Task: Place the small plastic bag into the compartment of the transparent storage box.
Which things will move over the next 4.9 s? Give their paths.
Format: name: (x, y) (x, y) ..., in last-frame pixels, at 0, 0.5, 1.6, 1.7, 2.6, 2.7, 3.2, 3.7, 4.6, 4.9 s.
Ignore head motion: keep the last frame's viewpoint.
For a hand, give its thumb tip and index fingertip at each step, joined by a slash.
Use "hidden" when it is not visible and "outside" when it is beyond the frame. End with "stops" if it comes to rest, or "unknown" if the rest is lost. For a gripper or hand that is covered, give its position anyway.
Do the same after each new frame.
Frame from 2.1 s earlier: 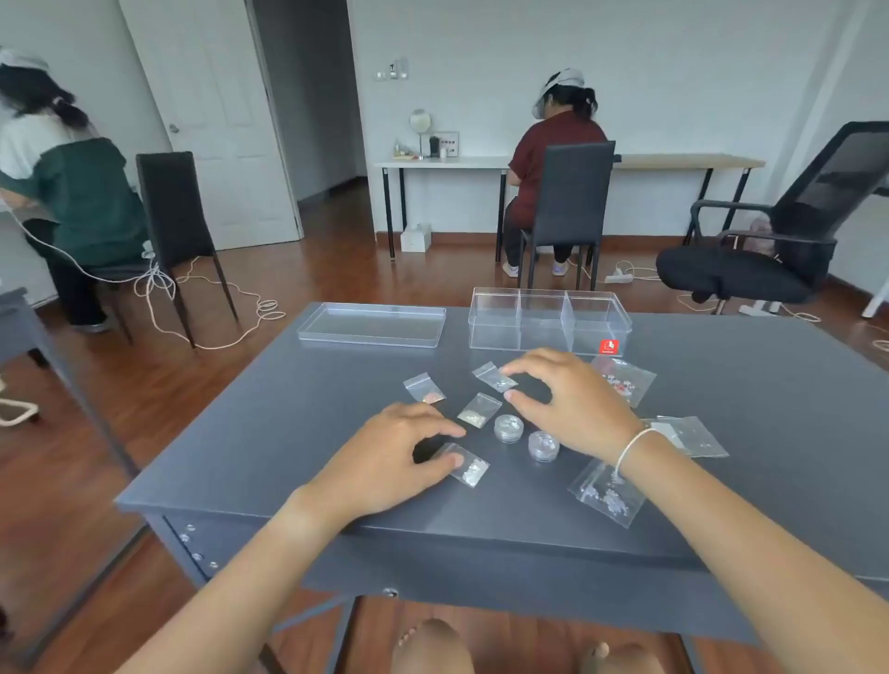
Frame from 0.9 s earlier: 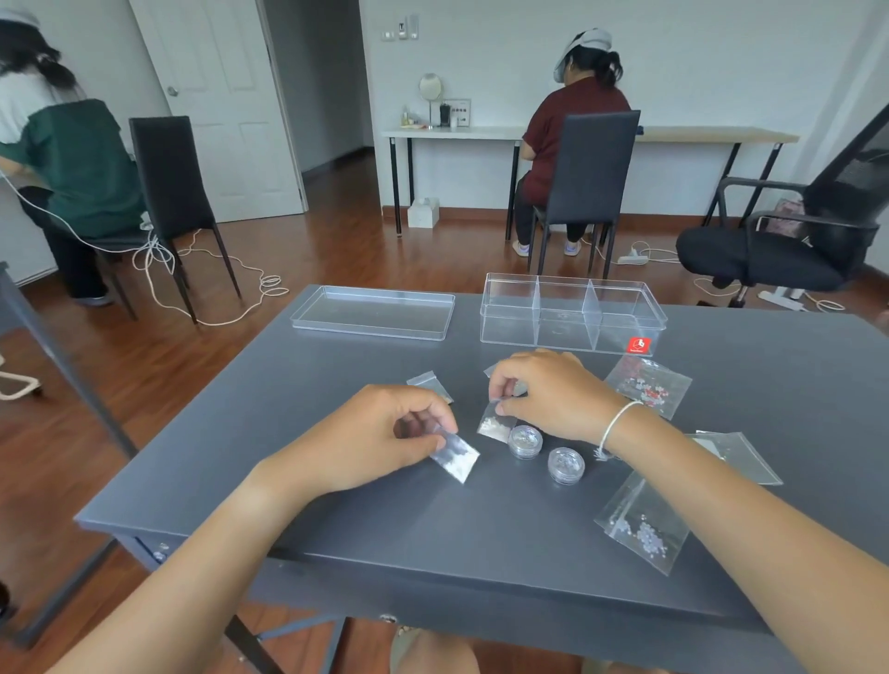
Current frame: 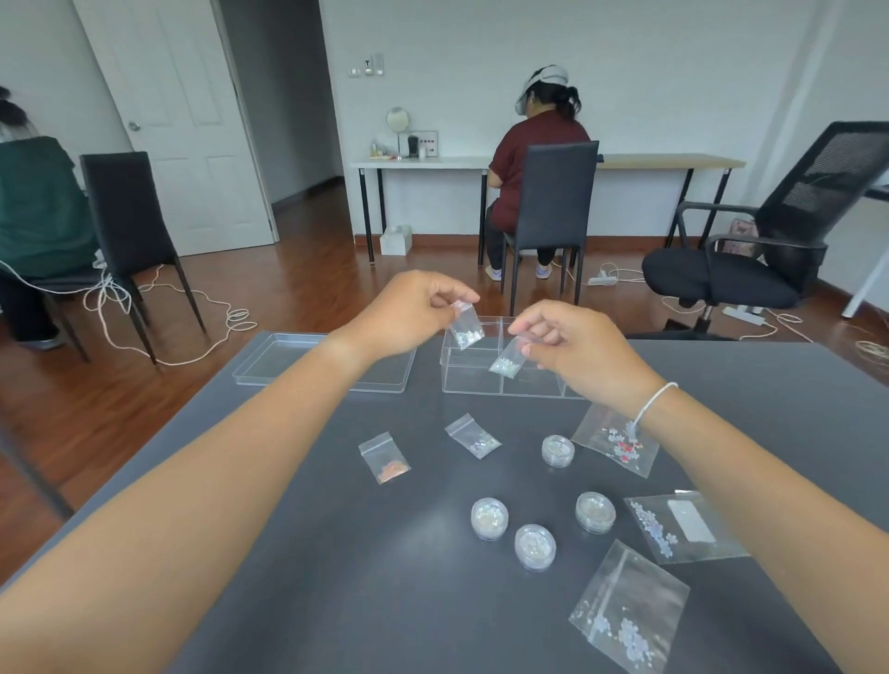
small plastic bag of white beads: (465, 327) (470, 359) (472, 370) (472, 370) hidden hidden hidden hidden hidden hidden
small plastic bag of pale beads: (510, 357) (529, 343) (481, 334) (474, 340) (471, 369) stops
small plastic bag of orange beads: (385, 457) (385, 457) (385, 457) (385, 457) (385, 459) (384, 458) (389, 449) (432, 341) (468, 380) (468, 380)
small plastic bag of silver beads: (472, 436) (472, 436) (472, 436) (472, 436) (472, 436) (472, 436) (475, 437) (488, 398) (532, 346) (519, 345)
left hand: (462, 308)/(480, 299) (465, 340)/(487, 342) (424, 332)/(442, 325) (410, 347)/(428, 340) (389, 451)/(399, 433) (388, 451)/(399, 436) (397, 430)/(403, 428) (418, 321)/(432, 318) (469, 343)/(480, 347) (460, 353)/(476, 356)
right hand: (520, 343)/(508, 336) (538, 327)/(536, 330) (491, 310)/(474, 315) (484, 316)/(469, 321) (470, 362)/(454, 371) (463, 400)/(447, 406) (472, 422)/(464, 424) (495, 376)/(497, 379) (549, 335)/(544, 336) (538, 331)/(530, 331)

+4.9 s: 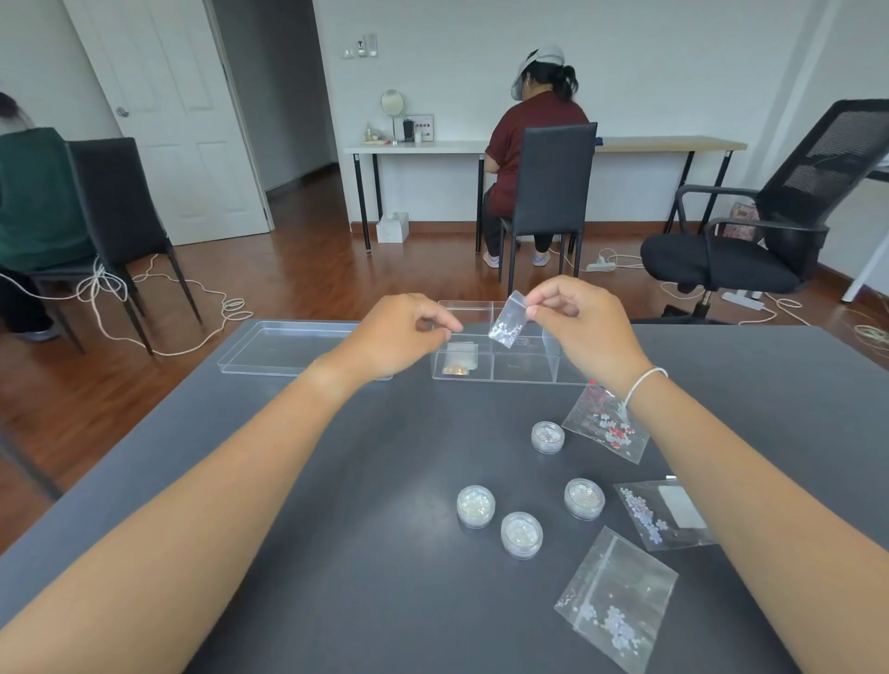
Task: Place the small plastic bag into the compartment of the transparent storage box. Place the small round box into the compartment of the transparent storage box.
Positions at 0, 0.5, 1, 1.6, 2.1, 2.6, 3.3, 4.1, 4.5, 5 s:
small plastic bag of silver beads: (510, 320) (470, 307) (465, 343) (464, 350) stops
small round clear box: (475, 506) (475, 506) (475, 506) (478, 493) (478, 487) (476, 441) (522, 301) (506, 334) stops
small round clear box: (547, 438) (547, 438) (547, 438) (547, 438) (548, 428) (550, 420) (578, 372) (581, 367) (580, 367) (544, 307)
left hand: (451, 330)/(467, 332) (452, 414)/(465, 403) (483, 490)/(499, 455) (484, 515)/(506, 476) (481, 508)/(503, 476) (480, 456)/(498, 426) (535, 306)/(532, 294) (504, 325)/(505, 327) (490, 307)/(498, 308) (435, 338)/(439, 322)
right hand: (530, 306)/(522, 306) (491, 291)/(476, 294) (486, 309)/(467, 324) (523, 374)/(506, 368) (533, 437)/(521, 411) (543, 431)/(530, 409) (566, 382)/(566, 361) (569, 374)/(565, 353) (569, 372)/(568, 353) (535, 305)/(538, 299)

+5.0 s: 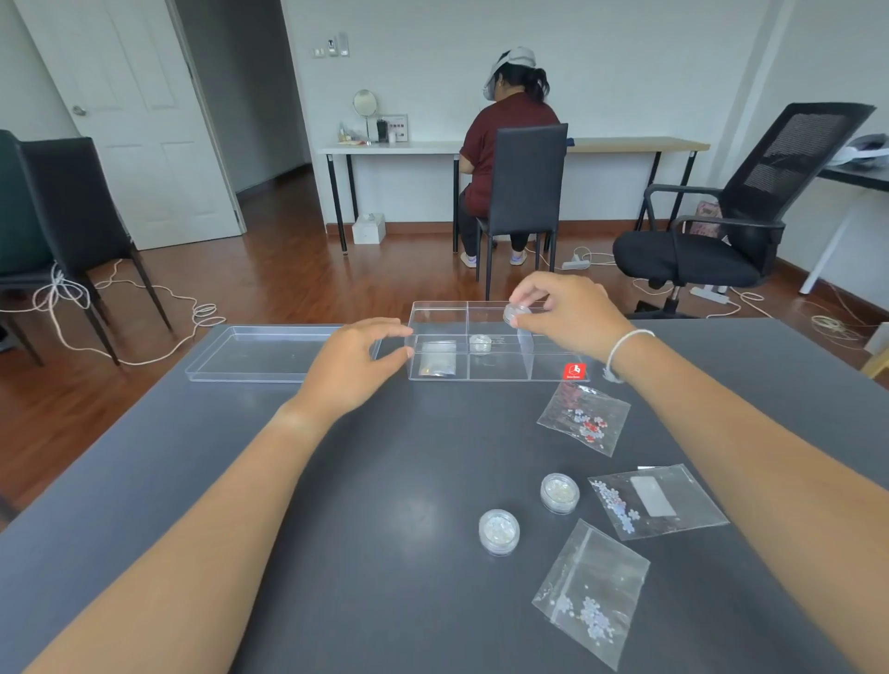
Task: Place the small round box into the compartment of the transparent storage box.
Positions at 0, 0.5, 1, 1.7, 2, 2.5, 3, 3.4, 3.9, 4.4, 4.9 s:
small round clear box: (517, 314) (504, 335) stops
small round clear box: (499, 531) (499, 531) (499, 531) (499, 531) (499, 531) (500, 531) (495, 497) (481, 338) (487, 344) (481, 356) (480, 358)
small round clear box: (560, 493) (560, 493) (560, 493) (560, 493) (559, 490) (562, 486) (566, 460) (563, 382) (577, 344) (583, 346) (584, 347)
left hand: (409, 348)/(414, 332) (404, 346)/(415, 336) (406, 346)/(416, 335) (421, 365)/(427, 334) (459, 429)/(475, 404) (513, 566)/(526, 514) (504, 524)/(521, 484) (490, 347)/(501, 318) (501, 351)/(497, 344) (497, 362)/(494, 352) (490, 356)/(500, 352)
right hand: (508, 313)/(510, 306) (496, 332)/(508, 331) (505, 316)/(505, 326) (540, 481)/(531, 454) (540, 508)/(532, 474) (546, 507)/(544, 483) (553, 476)/(546, 453) (556, 395)/(550, 373) (570, 352)/(570, 329) (573, 355)/(578, 330) (575, 355)/(579, 332)

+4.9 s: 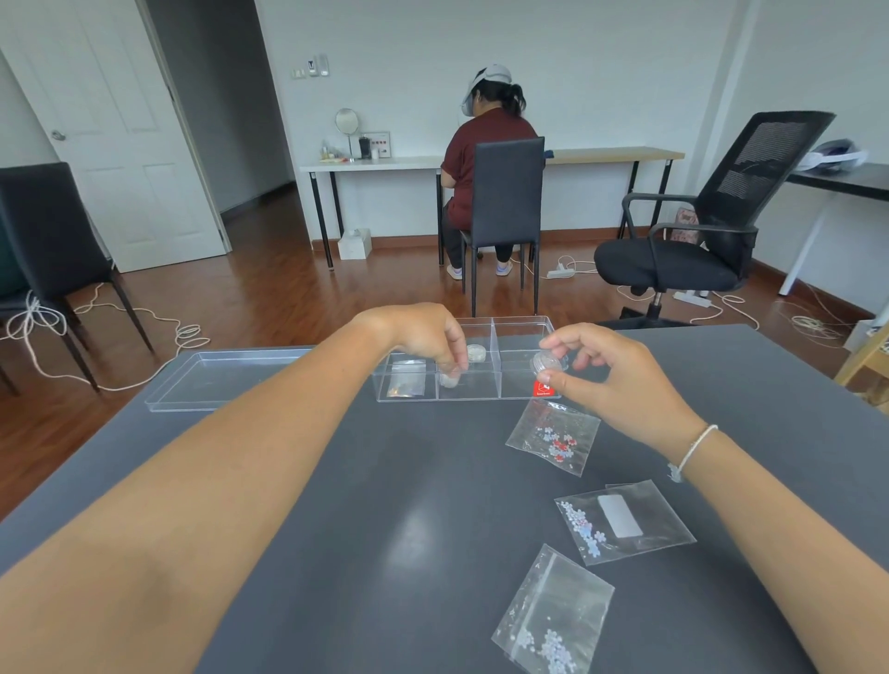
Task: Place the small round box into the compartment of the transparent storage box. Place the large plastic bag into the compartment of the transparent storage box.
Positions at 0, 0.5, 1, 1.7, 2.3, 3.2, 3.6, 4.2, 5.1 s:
small round clear box: (546, 364) (543, 368) (532, 371) (470, 353) (482, 379) stops
large plastic bag of red and white decorations: (554, 435) (554, 435) (554, 435) (554, 435) (554, 435) (554, 435) (555, 442) (561, 446) (562, 310)
large plastic bag of white flower decorations: (554, 611) (554, 611) (554, 611) (554, 611) (554, 611) (554, 611) (554, 611) (557, 620) (493, 456)
left hand: (459, 374)/(468, 370) (456, 372)/(473, 372) (441, 348)/(448, 345) (373, 365)/(380, 355) (377, 368)/(385, 360) (386, 378)/(393, 351) (502, 502)/(527, 469) (560, 619)/(575, 563) (473, 432)/(477, 432)
right hand: (537, 372)/(539, 350) (537, 378)/(534, 353) (526, 379)/(524, 359) (468, 357)/(475, 352) (471, 376)/(474, 373) (565, 410)/(569, 396) (559, 438)/(572, 425) (568, 434)/(575, 424) (588, 293)/(589, 279)

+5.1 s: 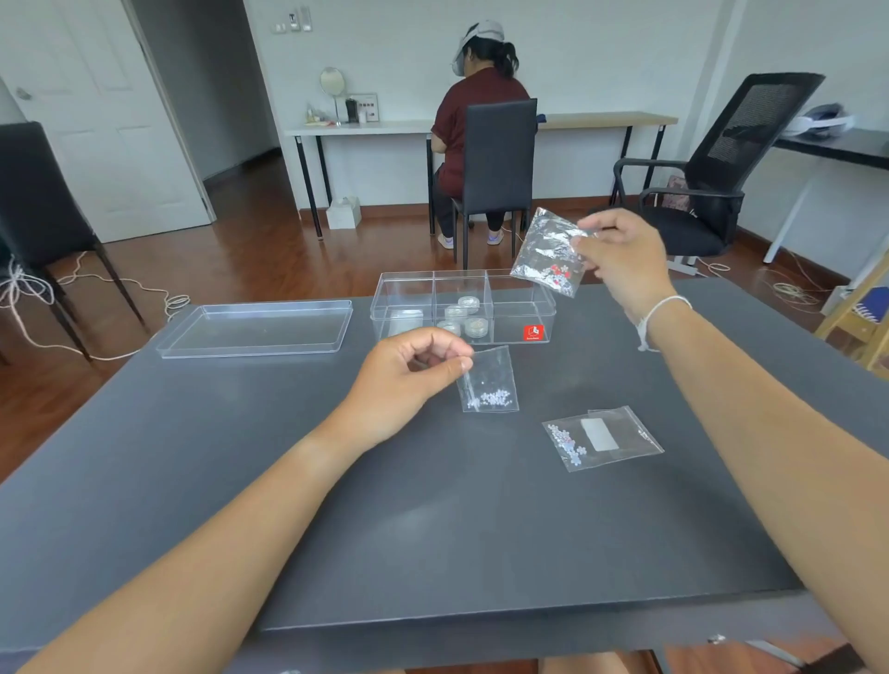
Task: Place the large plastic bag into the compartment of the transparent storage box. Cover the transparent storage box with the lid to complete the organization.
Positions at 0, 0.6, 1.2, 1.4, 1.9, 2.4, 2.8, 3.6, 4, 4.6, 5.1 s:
large plastic bag of red and white decorations: (551, 253) (519, 298) (534, 313) (534, 313) (534, 313) (534, 313) (534, 313) (534, 313) hidden hidden hidden
large plastic bag of white flower decorations: (488, 379) (472, 362) (484, 329) (504, 303) (518, 261) (524, 294) (517, 303) (517, 303) hidden hidden hidden
large plastic bag with white label: (601, 438) (601, 438) (601, 438) (597, 437) (590, 399) (590, 360) (576, 330) (523, 278) (516, 294) (519, 305) (519, 305)
left hand: (469, 362)/(473, 359) (452, 340)/(461, 339) (458, 300)/(471, 292) (478, 273)/(491, 264) (495, 237)/(502, 230) (498, 276)/(507, 269) (477, 278)/(487, 268) (392, 316)/(384, 291) (392, 317)/(384, 289) (301, 327)/(297, 303) (189, 365)/(198, 344)
right hand: (575, 239)/(577, 226) (522, 282)/(515, 275) (565, 434)/(549, 409) (572, 466)/(556, 427) (563, 393)/(553, 376) (588, 336)/(586, 329) (590, 310)/(591, 308) (532, 260)/(533, 256) (529, 277)/(527, 265) (419, 298)/(410, 285) (311, 356)/(307, 337)

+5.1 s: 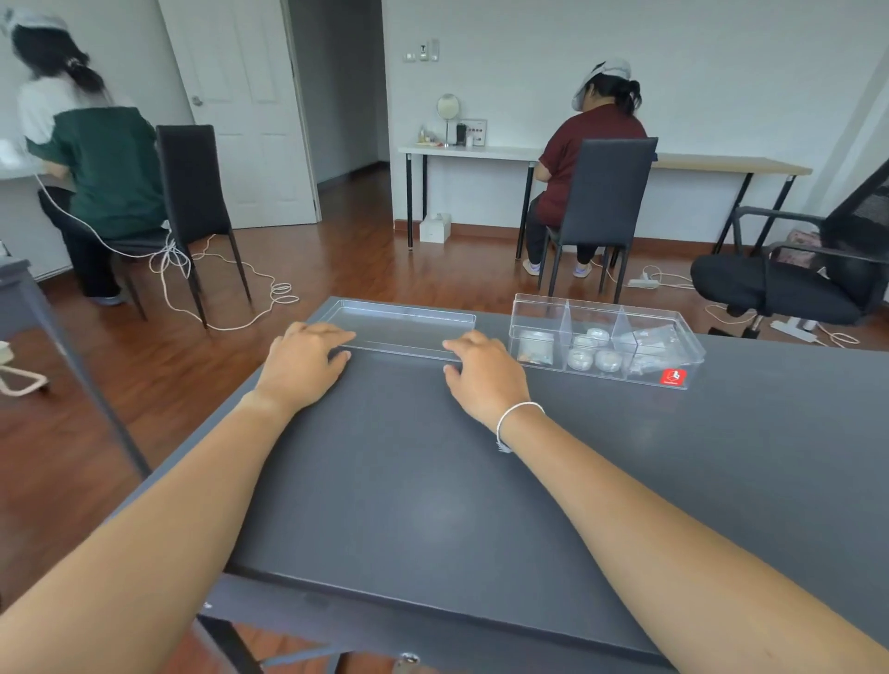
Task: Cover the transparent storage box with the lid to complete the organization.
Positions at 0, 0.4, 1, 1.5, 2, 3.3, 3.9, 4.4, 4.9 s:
transparent rectangular lid: (393, 329) (392, 339) (478, 285) (600, 306) (616, 292) (606, 304) (601, 315) stops
left hand: (345, 350)/(351, 333) (340, 350)/(348, 352) (390, 305)/(398, 281) (504, 305)/(510, 281) (519, 287)/(523, 265) (546, 323)/(513, 280) (544, 324)/(513, 288) (543, 328)/(513, 296) (542, 337)/(514, 298)
right hand: (452, 361)/(446, 343) (464, 360)/(445, 362) (584, 311)/(560, 310) (736, 327)/(721, 325) (751, 299)/(754, 254) (699, 337)/(710, 306) (693, 340)/(700, 316) (692, 340)/(701, 317) (678, 350)/(698, 317)

